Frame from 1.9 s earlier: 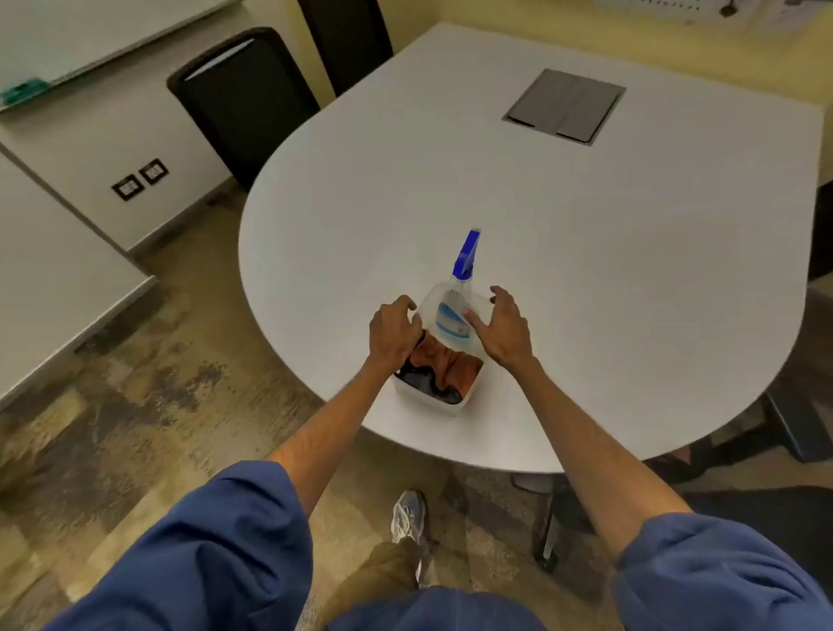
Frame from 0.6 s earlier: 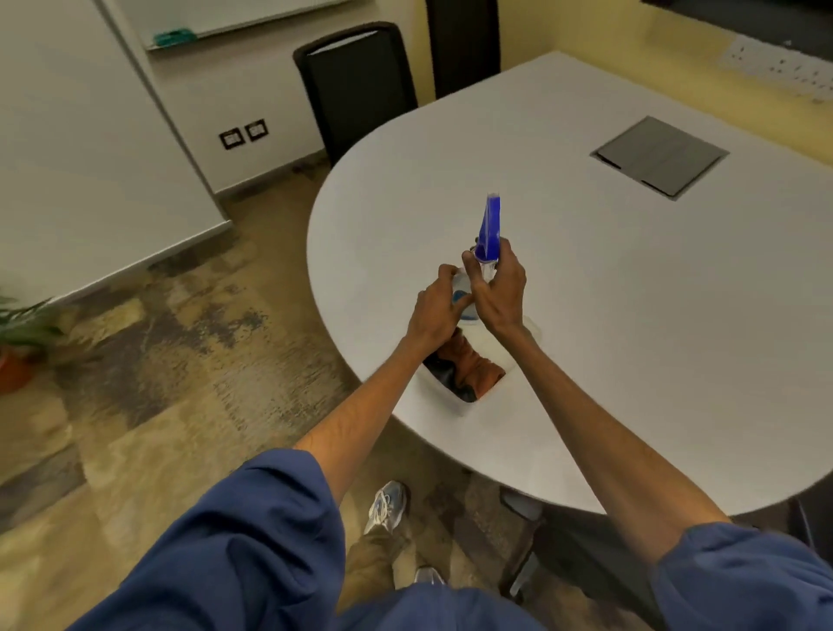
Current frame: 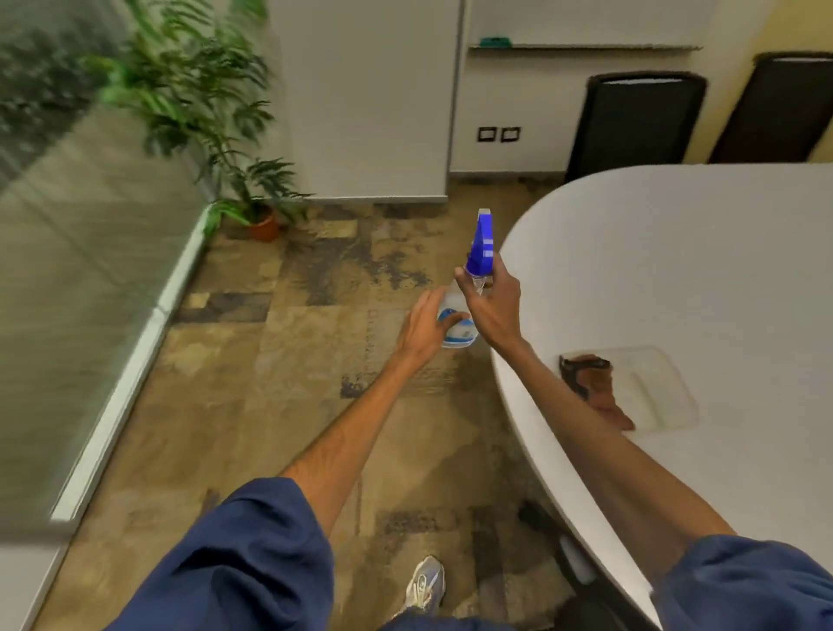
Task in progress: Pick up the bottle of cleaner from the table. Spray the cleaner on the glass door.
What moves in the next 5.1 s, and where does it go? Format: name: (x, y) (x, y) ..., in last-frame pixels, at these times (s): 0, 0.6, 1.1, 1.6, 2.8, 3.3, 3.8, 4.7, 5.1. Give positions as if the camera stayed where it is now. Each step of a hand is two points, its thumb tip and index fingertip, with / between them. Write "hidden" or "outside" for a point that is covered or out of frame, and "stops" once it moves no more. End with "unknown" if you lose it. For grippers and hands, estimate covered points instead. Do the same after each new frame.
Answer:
clear spray bottle with blue nozzle: (466, 297) (182, 430) outside hidden hidden hidden hidden hidden hidden
left hand: (466, 309)/(453, 290) (205, 437)/(192, 428) outside unknown
right hand: (457, 268)/(468, 260) (133, 410)/(159, 360) outside unknown

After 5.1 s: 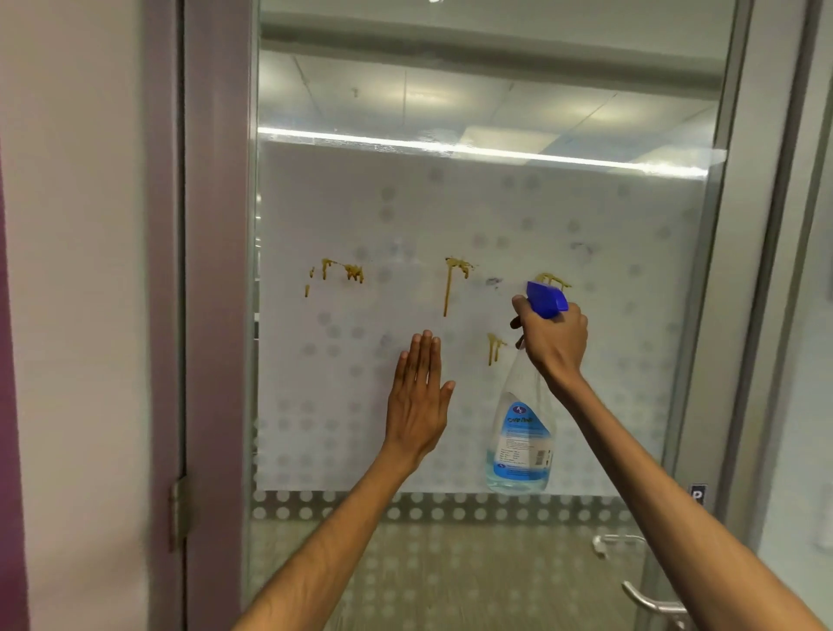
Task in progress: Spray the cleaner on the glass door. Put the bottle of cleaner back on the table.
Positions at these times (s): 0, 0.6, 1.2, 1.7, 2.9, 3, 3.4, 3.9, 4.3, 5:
clear spray bottle with blue nozzle: (525, 405) (576, 376) (611, 376) (652, 441) outside hidden hidden hidden hidden hidden
left hand: (446, 378)/(427, 339) (472, 385)/(450, 354) (476, 383)/(448, 354) (543, 433)/(523, 392) unknown
right hand: (520, 299)/(520, 318) (574, 275)/(571, 294) (625, 280)/(644, 296) (634, 337)/(640, 352) outside unknown

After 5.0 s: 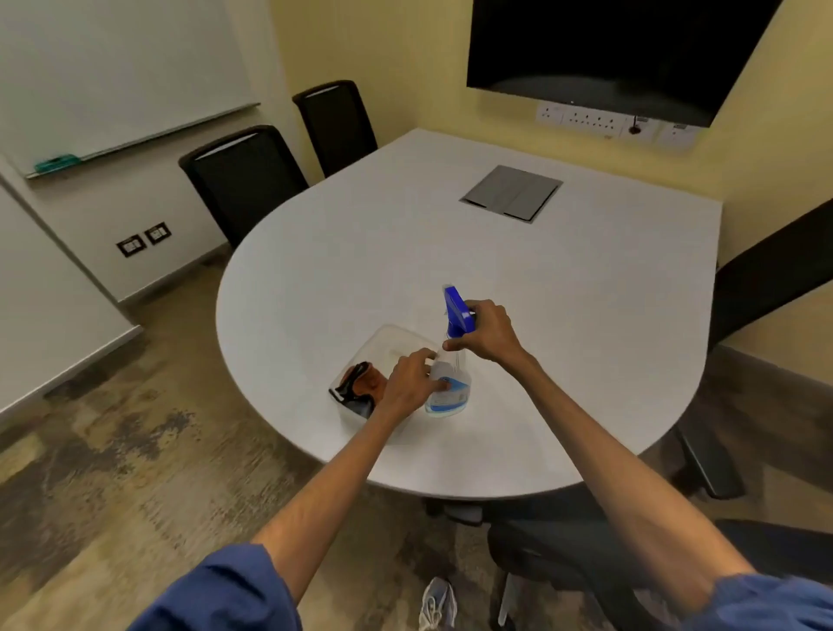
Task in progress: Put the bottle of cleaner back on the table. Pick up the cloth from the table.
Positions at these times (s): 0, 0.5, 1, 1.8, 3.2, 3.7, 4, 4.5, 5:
clear spray bottle with blue nozzle: (450, 367) (466, 355) (468, 365) (467, 362) (467, 362) (467, 362) (467, 362) hidden hidden
orange cloth with black trim: (361, 388) (361, 388) (361, 388) (361, 388) (314, 363) (179, 507) outside hidden hidden
left hand: (451, 383)/(434, 359) (462, 355)/(453, 338) (462, 358)/(455, 345) (389, 363)/(387, 348) (303, 359)/(290, 368) (147, 519)/(100, 521) outside unknown
right hand: (440, 344)/(462, 311) (459, 324)/(478, 308) (458, 328)/(479, 317) (405, 335)/(409, 329) (349, 337)/(332, 327) (196, 472)/(209, 431) outside unknown

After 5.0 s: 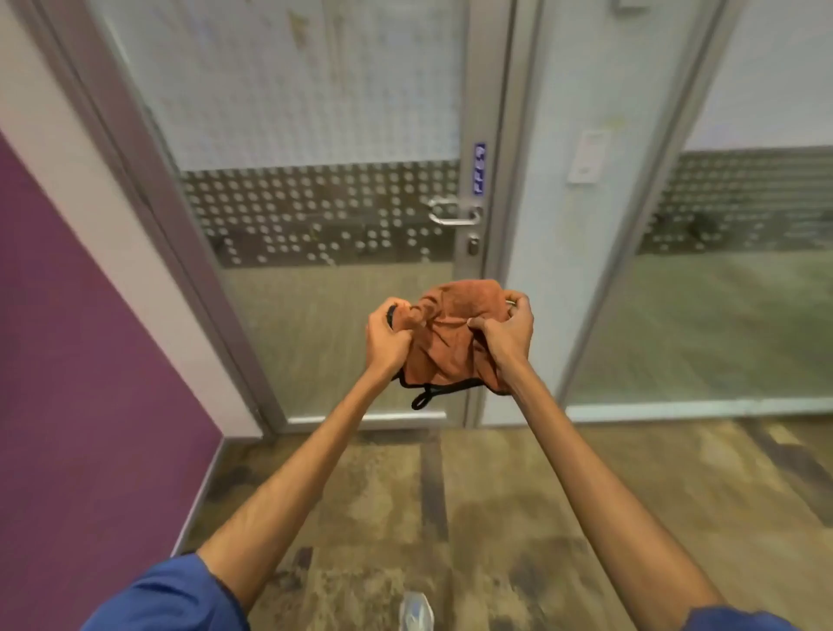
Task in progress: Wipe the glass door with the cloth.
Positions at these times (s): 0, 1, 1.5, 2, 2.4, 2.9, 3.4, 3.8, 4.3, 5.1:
orange cloth with black trim: (452, 336) (299, 159) (234, 103) (217, 74) (238, 69) (268, 76) (286, 77) (312, 73) (305, 80) (305, 57)
left hand: (411, 329)/(413, 319) (267, 148)/(266, 140) (176, 68)/(164, 48) (129, 61)/(104, 32) (145, 82)/(122, 52) (182, 81)/(161, 52) (198, 81)/(178, 52) (200, 82)/(181, 55) (206, 87)/(187, 59) (206, 87)/(188, 59)
right hand: (474, 326)/(496, 302) (271, 176)/(294, 146) (216, 102)/(231, 72) (204, 70)/(192, 35) (227, 66)/(220, 32) (259, 74)/(261, 40) (280, 81)/(272, 42) (310, 74)/(305, 32) (295, 81)/(294, 48) (297, 53)/(294, 16)

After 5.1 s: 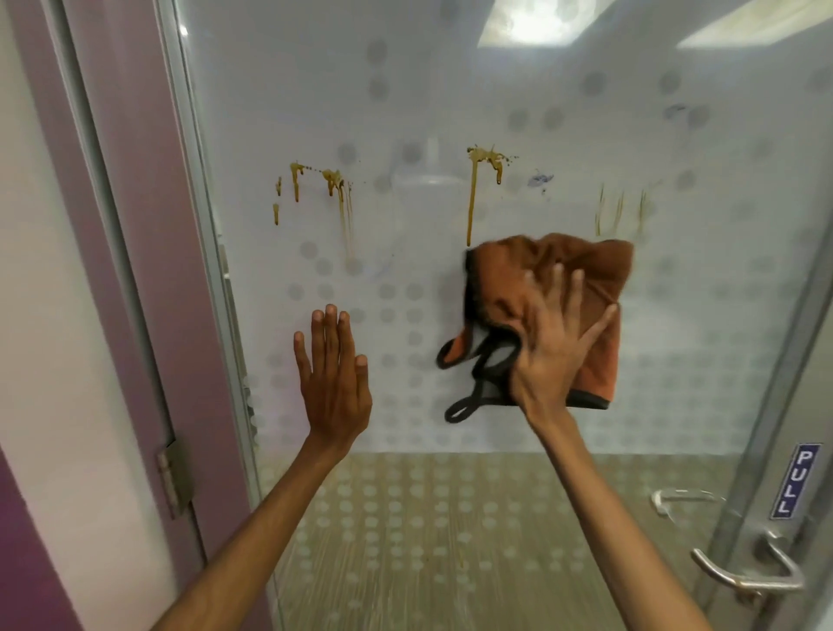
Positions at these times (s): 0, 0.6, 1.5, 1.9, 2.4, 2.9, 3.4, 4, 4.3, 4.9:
orange cloth with black trim: (545, 323) (544, 304) (466, 246) (382, 232) (335, 189) (306, 187) (363, 64) (310, 371) (295, 84) (300, 395)
left hand: (352, 351)/(334, 311) (348, 357)/(333, 313) (317, 353)/(294, 308) (266, 331)/(246, 285) (183, 223)/(155, 174) (176, 224)/(156, 173) (179, 226)/(153, 174) (179, 230)/(159, 181) (179, 232)/(158, 180) (176, 229)/(151, 181)
right hand: (522, 311)/(536, 264) (519, 311)/(517, 259) (442, 253)/(417, 212) (364, 237)/(340, 197) (315, 189)/(298, 148) (286, 196)/(263, 164) (340, 77)/(312, 28) (316, 353)/(286, 319) (262, 105)/(241, 68) (289, 401)/(278, 338)

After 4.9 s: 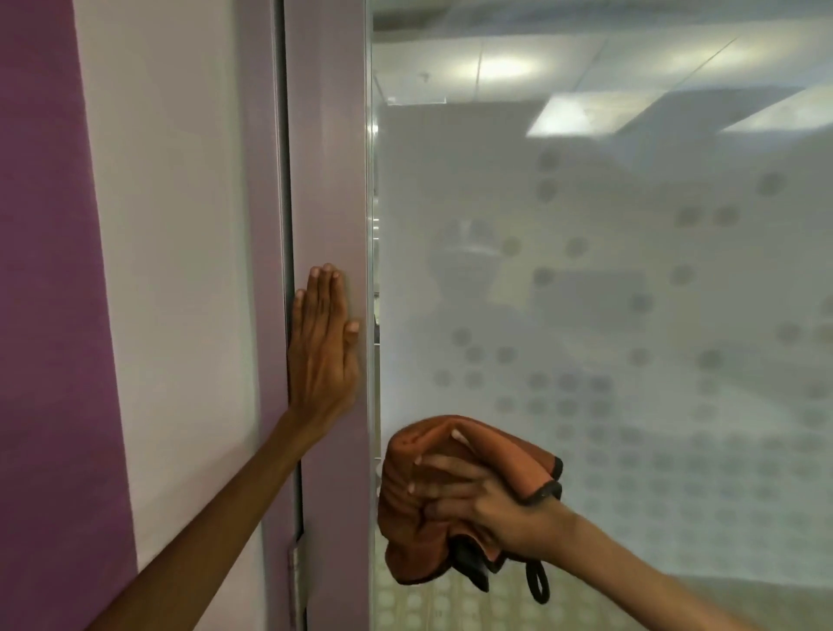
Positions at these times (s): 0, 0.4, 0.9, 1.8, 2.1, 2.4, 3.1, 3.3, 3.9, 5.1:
orange cloth with black trim: (466, 497) (512, 255) (636, 319) (672, 128) (696, 290) (793, 212) outside (829, 392) outside hidden
left hand: (346, 318)/(330, 274) (365, 321)/(352, 275) (437, 287)/(422, 241) (505, 260)/(490, 210) (523, 265)/(506, 216) (599, 277)/(577, 228) (645, 293)/(631, 244) (651, 296)/(633, 246) (710, 314)/(692, 265) (741, 359)/(731, 307)
right hand: (452, 504)/(440, 431) (499, 264)/(469, 238) (618, 326)/(599, 287) (664, 140)/(626, 97) (669, 299)/(637, 265) (768, 221)/(762, 161) outside (795, 398)/(771, 360) outside/(823, 366) unknown

